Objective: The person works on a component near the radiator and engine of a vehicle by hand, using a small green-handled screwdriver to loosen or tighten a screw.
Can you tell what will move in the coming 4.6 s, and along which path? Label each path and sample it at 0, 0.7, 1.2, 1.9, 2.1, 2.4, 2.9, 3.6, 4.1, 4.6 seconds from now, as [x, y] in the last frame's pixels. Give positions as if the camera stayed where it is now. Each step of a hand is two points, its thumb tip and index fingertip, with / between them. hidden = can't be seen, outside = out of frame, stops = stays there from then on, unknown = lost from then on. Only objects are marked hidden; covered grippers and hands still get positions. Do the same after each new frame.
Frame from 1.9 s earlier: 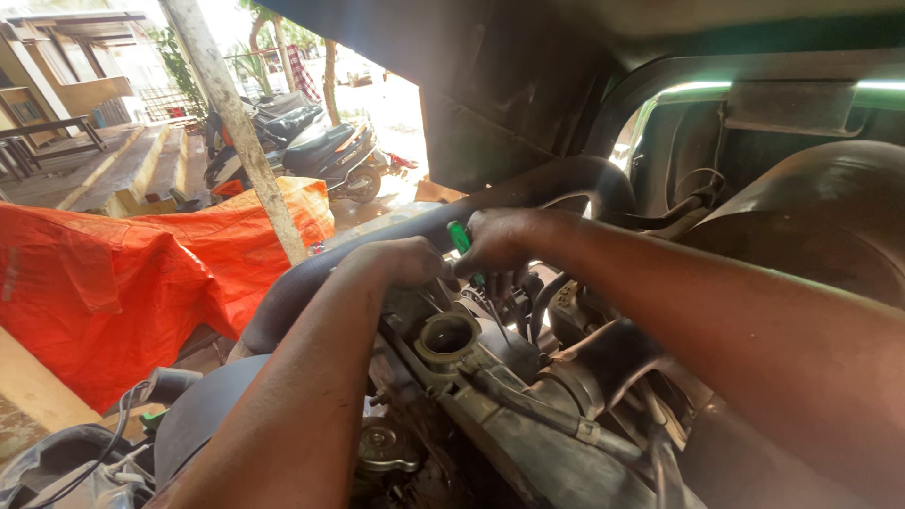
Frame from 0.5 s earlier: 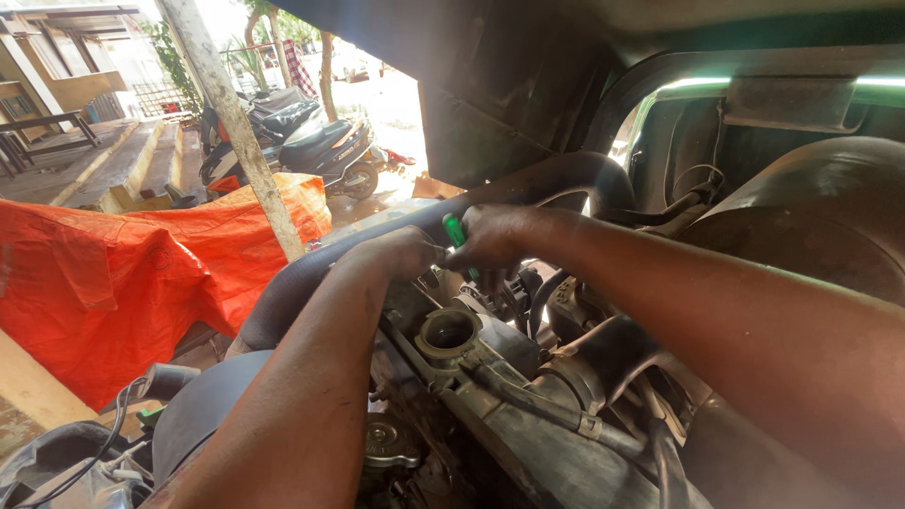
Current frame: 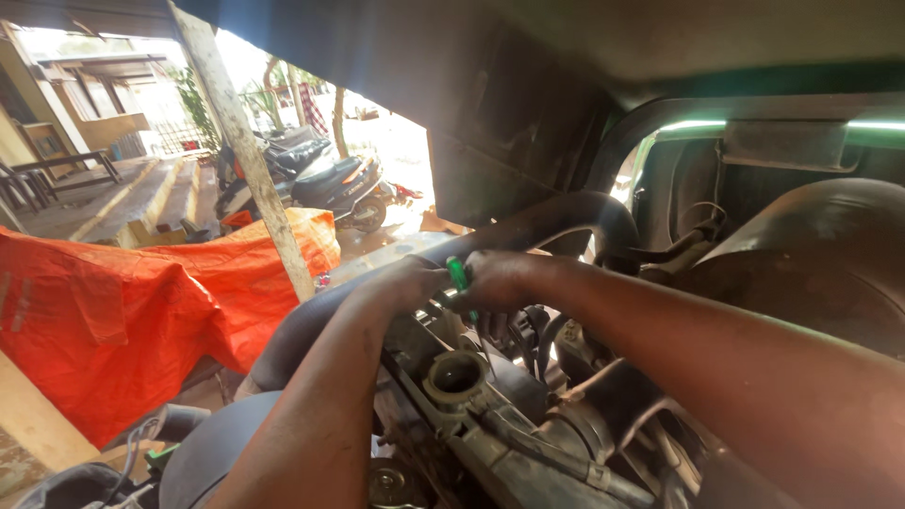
metal radiator cap: [390, 485] [390, 485] [390, 485] [390, 485] [390, 485] [390, 485] [390, 485] [390, 485] [375, 498] [378, 487]
metal T-handle socket wrench: [431, 312] [430, 308] [430, 311] [428, 314] [428, 313] [427, 313] [429, 304] [379, 381] [400, 369] [400, 369]
left hand: [446, 276]/[436, 287] [453, 275]/[447, 288] [451, 281]/[443, 289] [451, 283]/[445, 292] [453, 281]/[451, 293] [452, 283]/[445, 292] [446, 272]/[443, 263] [367, 479]/[299, 464] outside/[398, 470] outside/[422, 445]

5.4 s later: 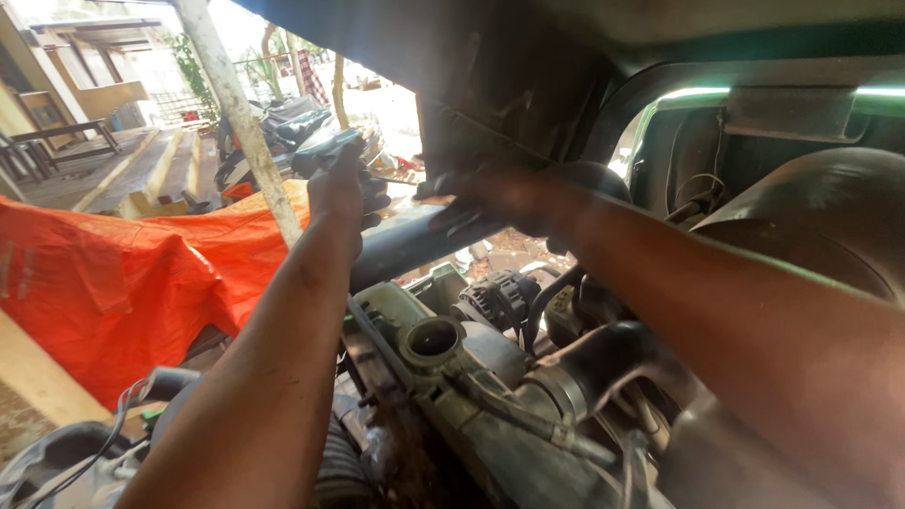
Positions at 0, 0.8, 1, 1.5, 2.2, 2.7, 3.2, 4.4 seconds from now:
metal radiator cap: [371, 195] [407, 221] [413, 224] [409, 218] [421, 211] stops
left hand: [355, 139]/[366, 169] [386, 182]/[419, 206] [392, 183]/[422, 211] [394, 169]/[408, 194] [397, 165]/[417, 181] [394, 155]/[413, 168] [392, 155]/[418, 185] [387, 155]/[423, 186]
right hand: [441, 181]/[426, 187] [426, 219]/[437, 218] [424, 218]/[431, 215] [418, 222]/[424, 214] [420, 230]/[440, 214] [405, 224]/[427, 203] [415, 215]/[432, 212] [419, 226]/[421, 219]

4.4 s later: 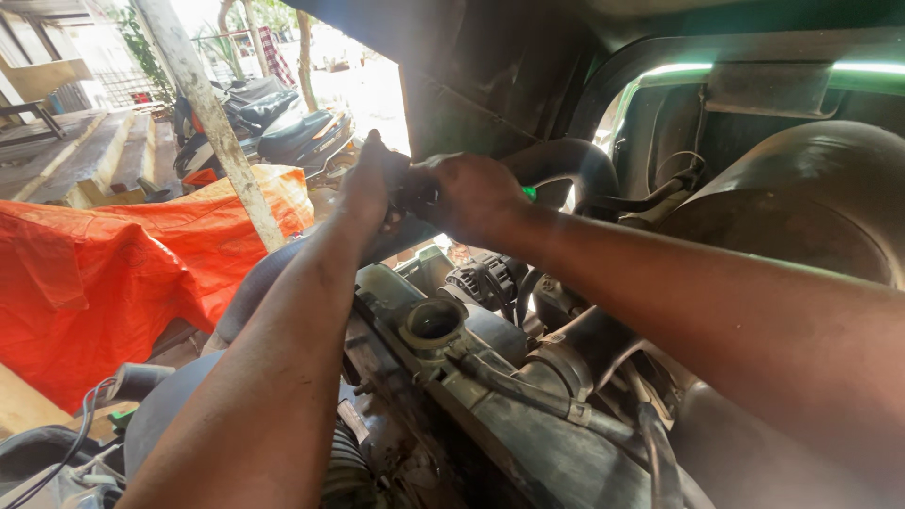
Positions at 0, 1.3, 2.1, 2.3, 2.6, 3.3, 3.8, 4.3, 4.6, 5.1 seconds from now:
green-handled screwdriver: [527, 194] hidden hidden [545, 189] [544, 188] [543, 184] [546, 186] [548, 181] hidden hidden
metal radiator cap: [403, 189] [410, 173] [408, 191] [408, 198] stops
left hand: [365, 130]/[405, 165] [392, 122]/[407, 151] [382, 128]/[409, 162] [391, 141]/[412, 187] [413, 155]/[421, 197] [406, 150]/[421, 190] [408, 162]/[411, 199] [410, 176]/[420, 198] [413, 169]/[418, 205] [408, 157]/[415, 189]
right hand: [403, 206]/[405, 199] [401, 197]/[415, 210] [395, 200]/[420, 207] [411, 193]/[431, 194] [416, 180]/[429, 174] [408, 179]/[430, 177] [428, 191]/[438, 184] [425, 186]/[442, 186] [421, 189]/[444, 187] [421, 187]/[435, 181]

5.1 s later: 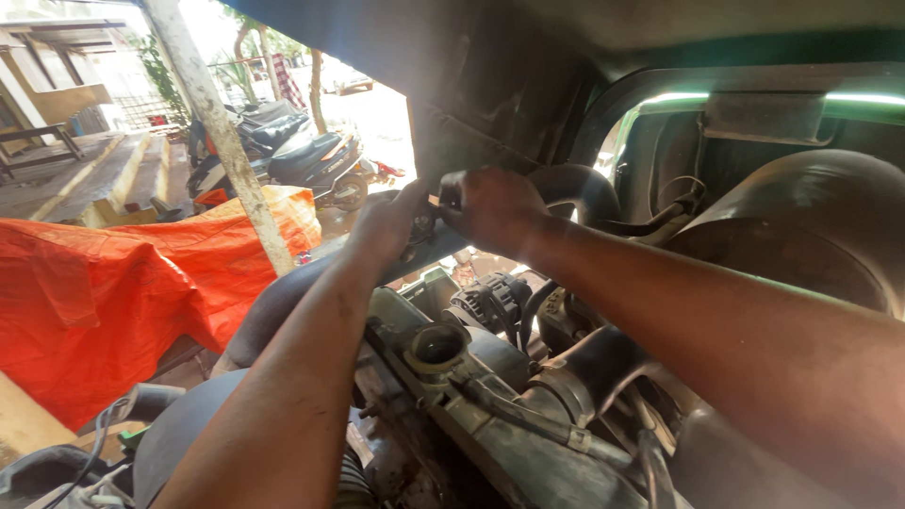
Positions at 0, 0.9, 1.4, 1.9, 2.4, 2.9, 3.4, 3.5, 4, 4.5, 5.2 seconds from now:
metal radiator cap: [423, 225] [434, 227] [428, 226] [428, 220] [413, 209] [420, 212] [430, 218] [428, 219] [429, 218] [397, 210] hidden
left hand: [419, 183]/[426, 213] [429, 195]/[430, 207] [420, 212]/[428, 192] [426, 188]/[430, 205] [406, 162]/[422, 191] [411, 163]/[423, 193] [429, 177]/[430, 214] [430, 179]/[431, 215] [431, 180]/[427, 214] [385, 201]/[396, 199] [324, 205]/[328, 223]
right hand: [432, 213]/[445, 207] [428, 216]/[451, 209] [420, 215]/[447, 212] [426, 211]/[446, 215] [424, 204]/[441, 216] [428, 204]/[444, 214] [436, 200]/[446, 200] [439, 201]/[445, 198] [437, 204]/[440, 193] [425, 212]/[423, 202] [374, 186]/[377, 172]

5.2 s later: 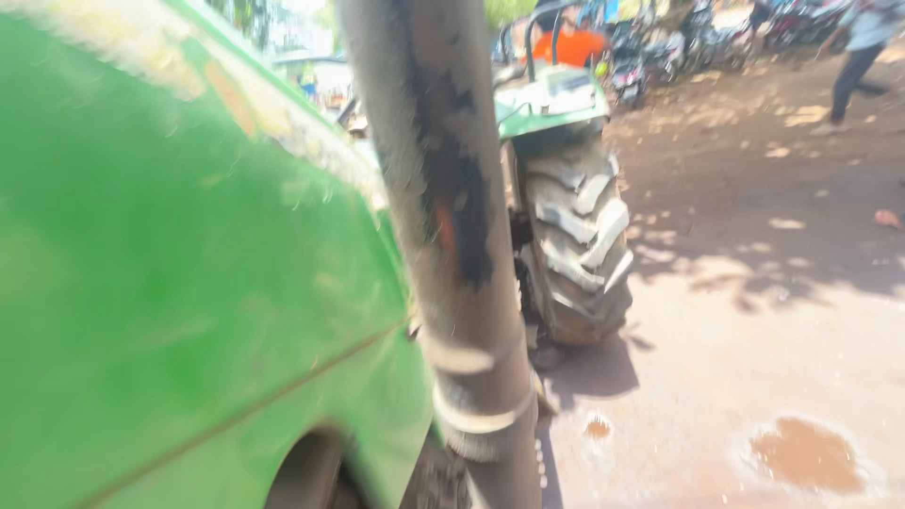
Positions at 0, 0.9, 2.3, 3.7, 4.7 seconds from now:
metal radiator cap: hidden [363, 194] [383, 195] [375, 193] [373, 168]
left hand: [248, 187]/[258, 206] [347, 137]/[370, 175] [373, 155]/[392, 187] [361, 155]/[378, 181] [349, 138]/[375, 162]
right hand: [300, 162]/[303, 147] [364, 167]/[375, 158] [395, 170]/[409, 159] [380, 173]/[398, 153] [380, 155]/[387, 139]

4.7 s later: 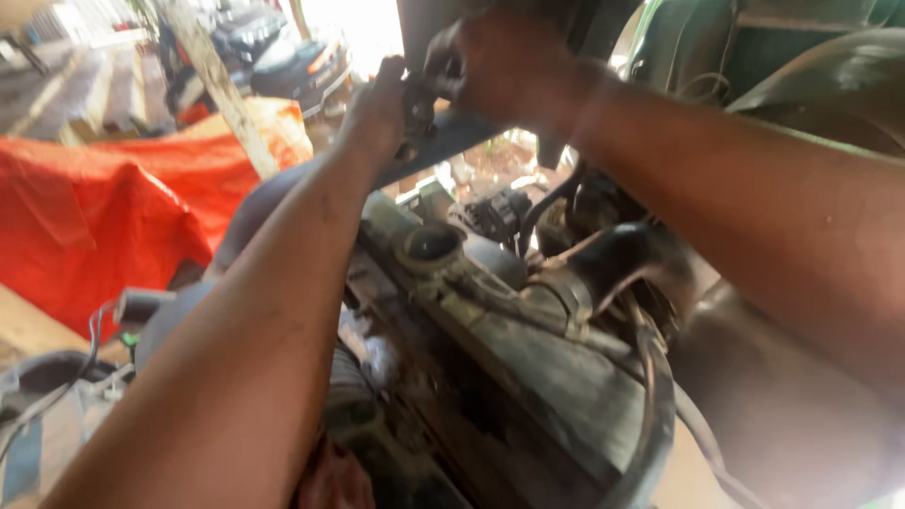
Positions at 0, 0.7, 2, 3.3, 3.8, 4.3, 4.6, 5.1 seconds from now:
metal radiator cap: [419, 107] [414, 128] [422, 129] [398, 98] [398, 102] [397, 101] [392, 100] [409, 111]
left hand: [394, 75]/[418, 105] [406, 90]/[420, 119] [413, 91]/[421, 129] [364, 45]/[402, 93] [362, 50]/[401, 101] [359, 35]/[401, 97] [359, 34]/[401, 95] [398, 61]/[413, 121]
right hand: [430, 90]/[437, 73] [434, 97]/[437, 83] [440, 125]/[448, 110] [399, 117]/[398, 66] [403, 99]/[429, 99] [407, 83]/[429, 57] [409, 85]/[418, 76] [417, 100]/[437, 85]

